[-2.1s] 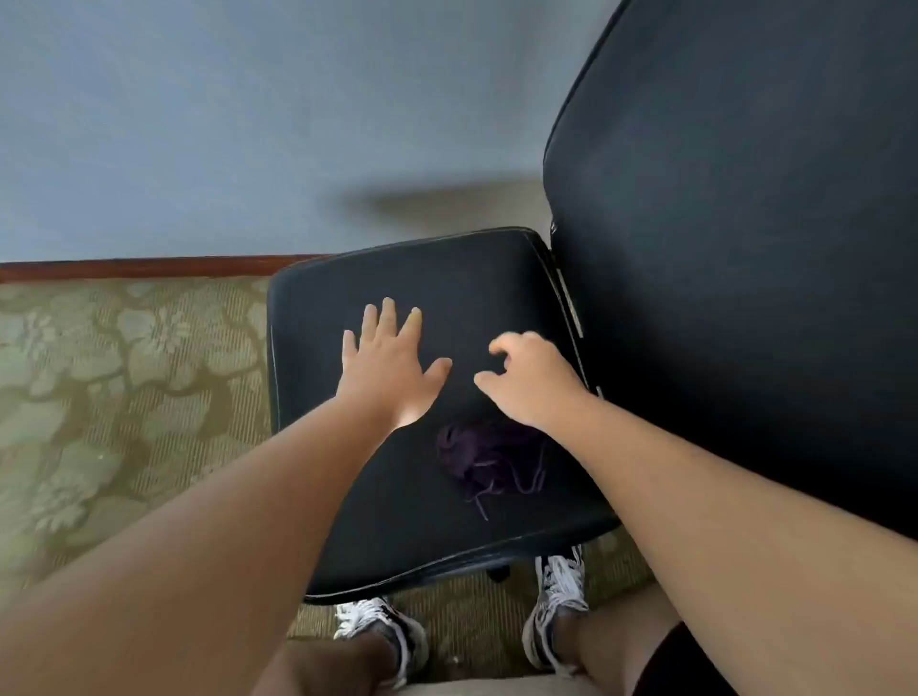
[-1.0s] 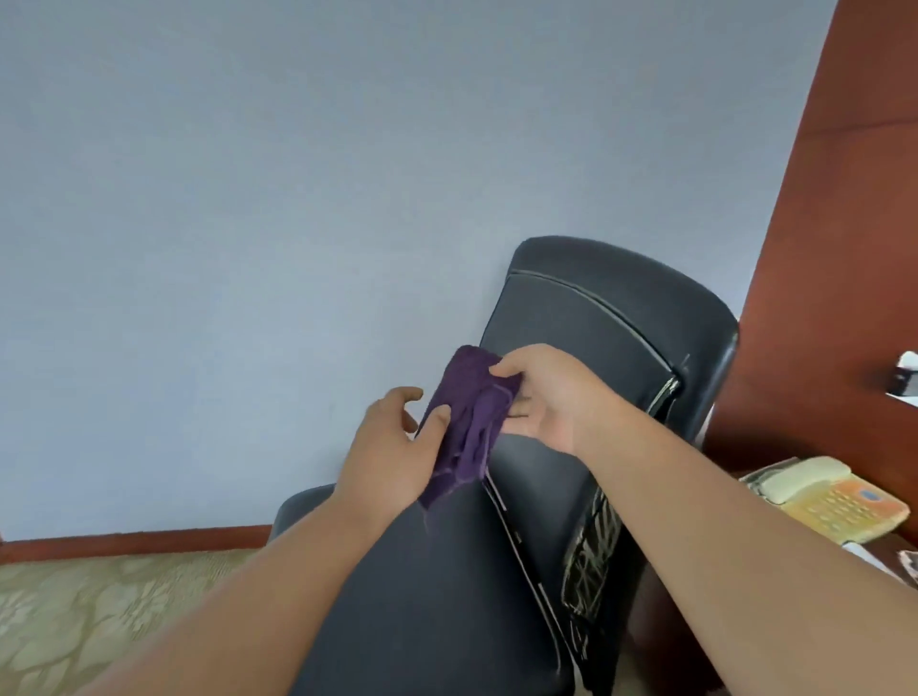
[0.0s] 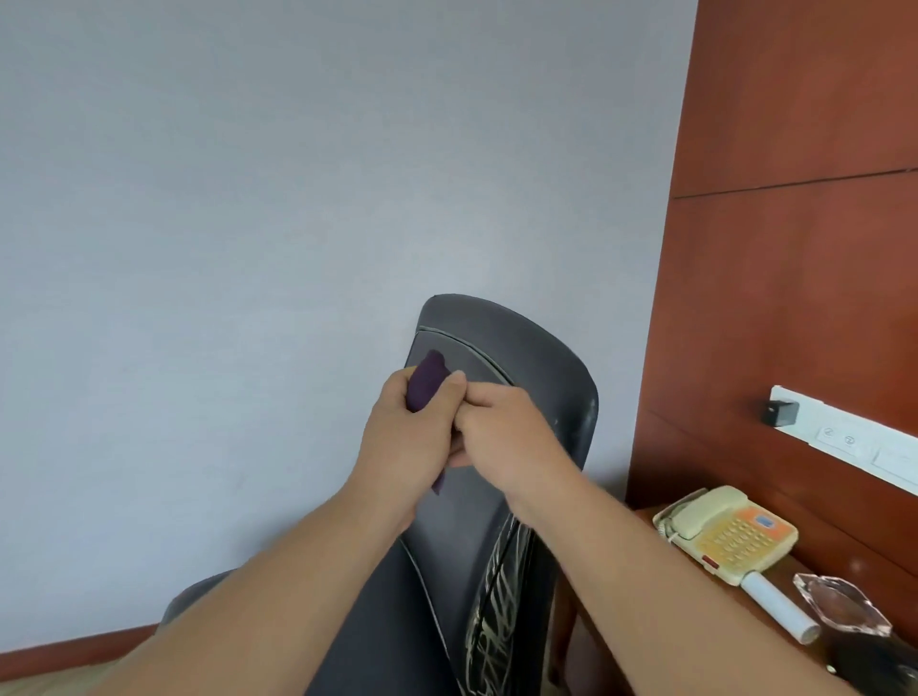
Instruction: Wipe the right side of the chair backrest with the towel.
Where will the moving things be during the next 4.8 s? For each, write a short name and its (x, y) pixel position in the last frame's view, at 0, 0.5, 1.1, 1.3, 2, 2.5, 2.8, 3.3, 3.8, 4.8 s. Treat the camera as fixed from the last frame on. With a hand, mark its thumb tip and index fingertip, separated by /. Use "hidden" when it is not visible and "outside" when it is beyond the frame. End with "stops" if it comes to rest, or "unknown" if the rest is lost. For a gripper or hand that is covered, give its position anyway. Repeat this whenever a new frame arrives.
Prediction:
purple towel: (427, 395) (510, 409) (523, 413) (532, 433) (523, 418) (543, 435) (525, 417) (534, 438) (518, 418) (503, 433)
left hand: (456, 370)/(451, 382) (534, 406)/(513, 398) (541, 401)/(536, 405) (546, 428)/(544, 420) (535, 405)/(529, 411) (560, 429)/(553, 429) (534, 405)/(530, 406) (549, 430)/(550, 415) (531, 404)/(525, 416) (527, 392)/(523, 397)
right hand: (447, 412)/(423, 425) (540, 346)/(537, 330) (547, 350)/(549, 334) (546, 350)/(548, 334) (548, 356)/(547, 342) stops

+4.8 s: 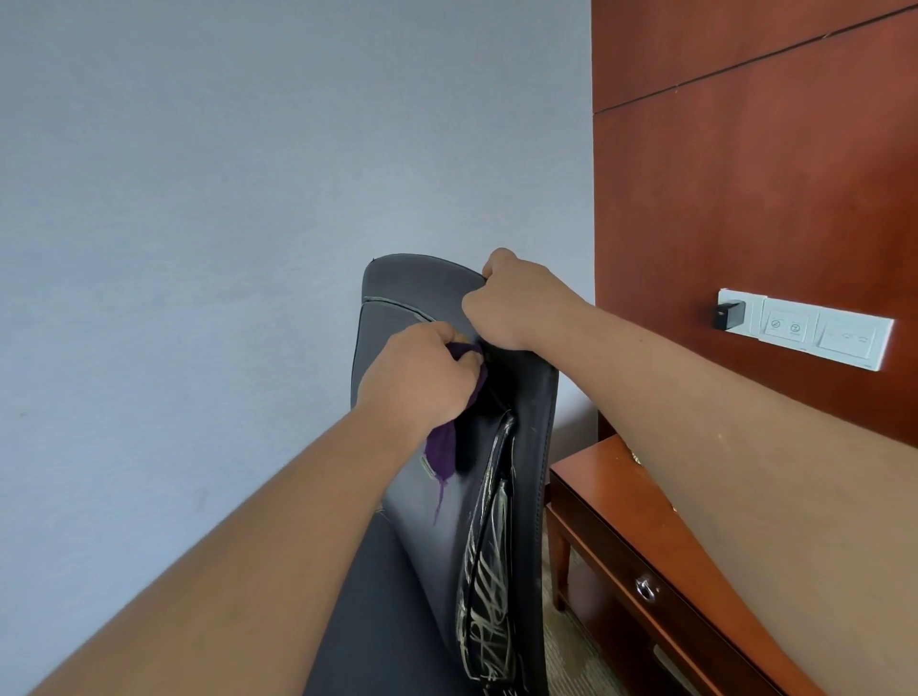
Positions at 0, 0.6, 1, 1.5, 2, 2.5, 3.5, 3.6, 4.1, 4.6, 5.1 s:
purple towel: (453, 397) (470, 389) (457, 376) (443, 372) (496, 409) (487, 394) (504, 430) (506, 439) (494, 446) (489, 445) (492, 429)
left hand: (472, 347)/(469, 354) (489, 381)/(483, 388) (471, 357)/(465, 373) (456, 336)/(458, 350) (509, 398)/(519, 386) (492, 384)/(503, 374) (504, 423)/(517, 411) (505, 432)/(516, 421) (492, 441)/(496, 432) (484, 460)/(504, 444) (498, 436)/(511, 423)

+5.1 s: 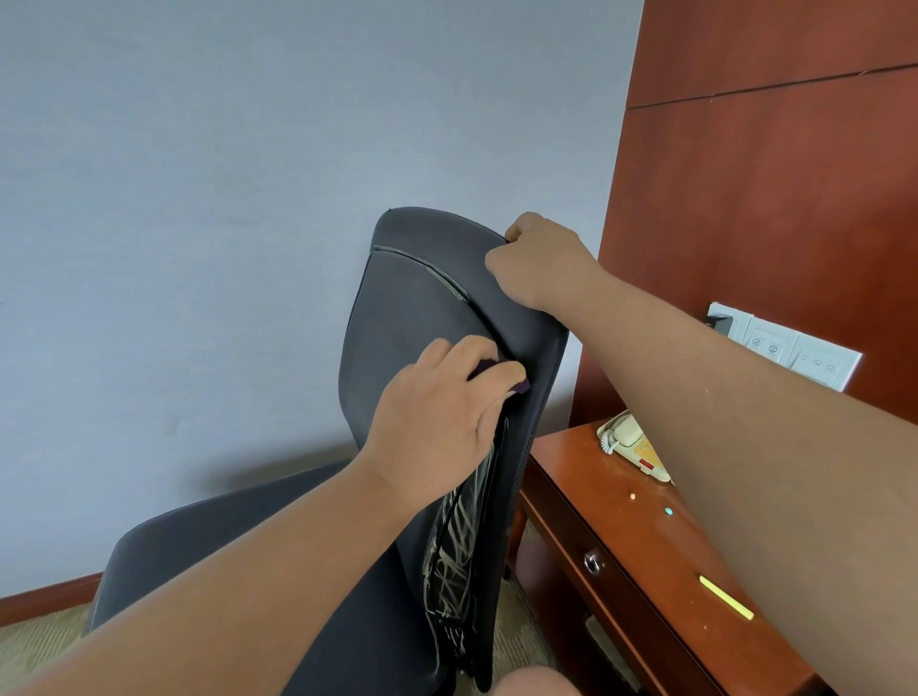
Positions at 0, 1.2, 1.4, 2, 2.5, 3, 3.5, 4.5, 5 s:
purple towel: (496, 377) (474, 354) (504, 350) (545, 362) (466, 398) (486, 405) (481, 386) (481, 424) (509, 403)
left hand: (501, 384)/(515, 375) (487, 346)/(496, 341) (521, 344)/(524, 336) (539, 356)/(549, 344) (480, 392)/(487, 377) (499, 425)/(502, 384) (490, 386)/(491, 360) (487, 442)/(491, 426) (522, 405)/(528, 387)
right hand: (507, 258)/(504, 248) (502, 257)/(499, 246) (506, 258)/(503, 248) (503, 256)/(501, 246) (514, 262)/(507, 251) (515, 282)/(509, 257) (514, 286)/(515, 263) stops

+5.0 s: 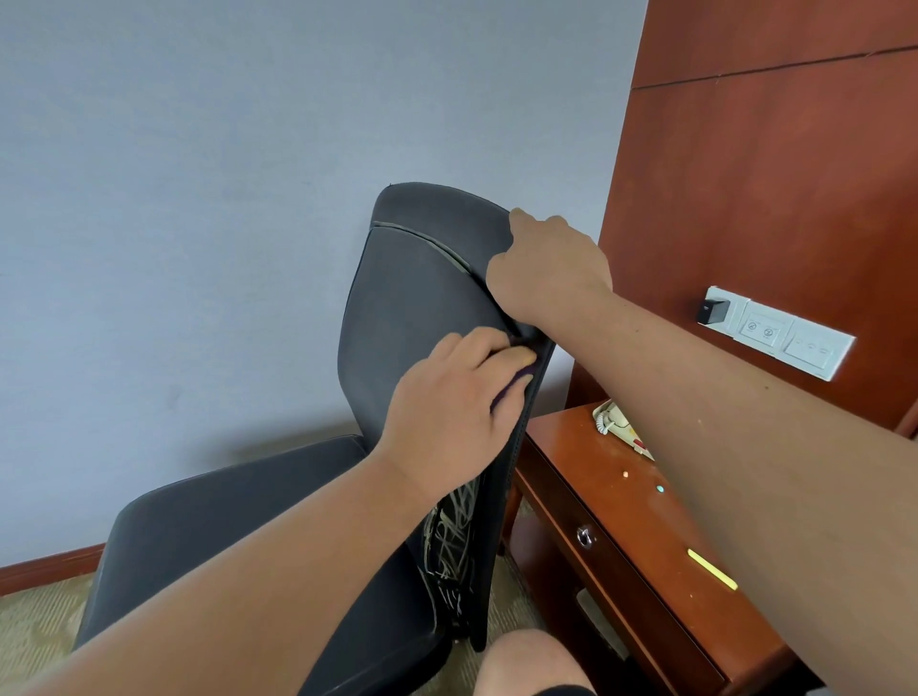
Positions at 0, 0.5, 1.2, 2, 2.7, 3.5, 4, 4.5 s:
purple towel: (509, 370) (514, 361) (490, 361) (484, 401) (483, 393) (481, 393) (479, 386) (474, 420)
left hand: (522, 372)/(528, 355) (523, 355)/(532, 337) (497, 364)/(504, 346) (495, 400)/(502, 386) (485, 414)/(484, 400) (487, 408)/(485, 399) (481, 409)/(479, 402) (473, 441)/(477, 434)

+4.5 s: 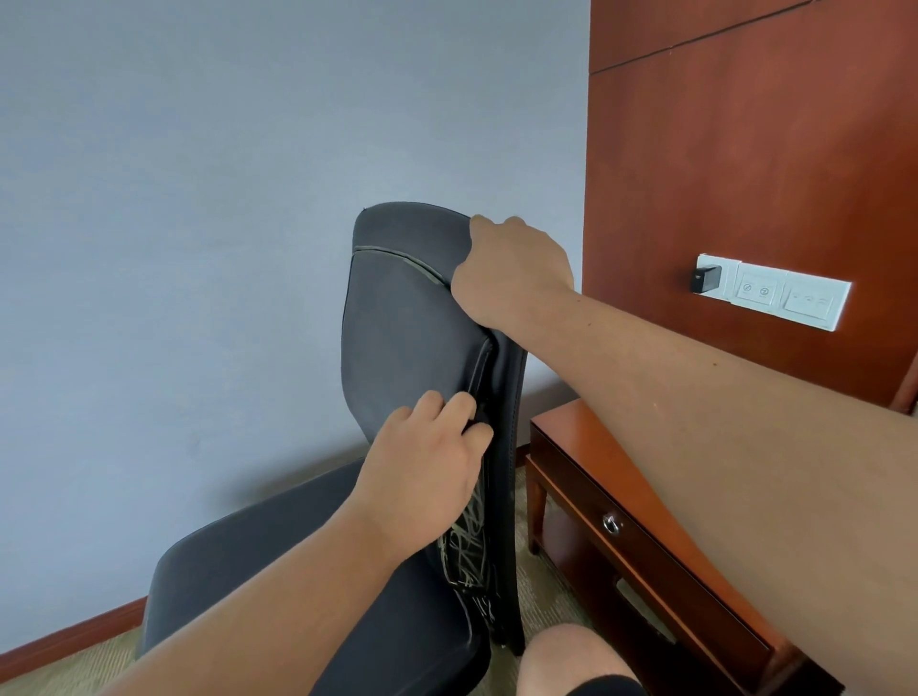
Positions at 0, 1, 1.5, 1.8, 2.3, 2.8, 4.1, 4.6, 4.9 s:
purple towel: (469, 425) (476, 408) (462, 435) (465, 390) (460, 454) (466, 428) (483, 409) (461, 415) (477, 420)
left hand: (470, 446)/(474, 439) (480, 399)/(479, 386) (471, 453)/(471, 448) (474, 387)/(468, 371) (461, 452)/(457, 441) (467, 425)/(464, 415) (483, 404)/(480, 394) (479, 407)/(471, 393) (485, 419)/(482, 407)

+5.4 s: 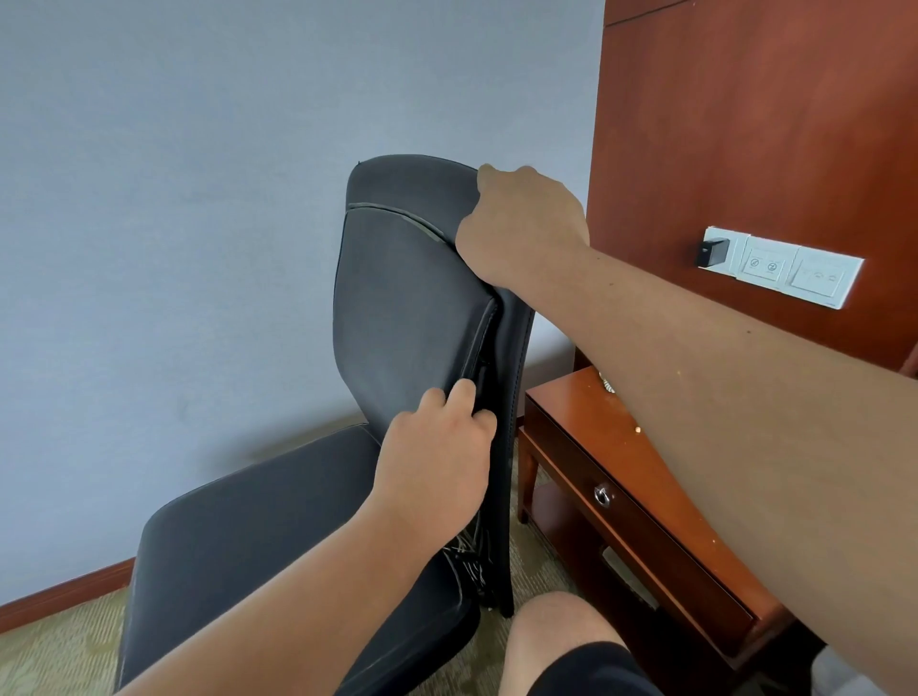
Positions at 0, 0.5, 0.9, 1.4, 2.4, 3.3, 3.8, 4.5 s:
purple towel: (474, 385) (472, 383) (483, 394) (482, 376) (468, 410) (454, 406) (458, 418) (452, 412)
left hand: (479, 440)/(479, 434) (486, 398)/(481, 392) (490, 387)/(485, 380) (487, 371)/(483, 358) (477, 419)/(479, 403) (468, 402)/(470, 387) (466, 419)/(469, 402) (465, 410)/(464, 390)

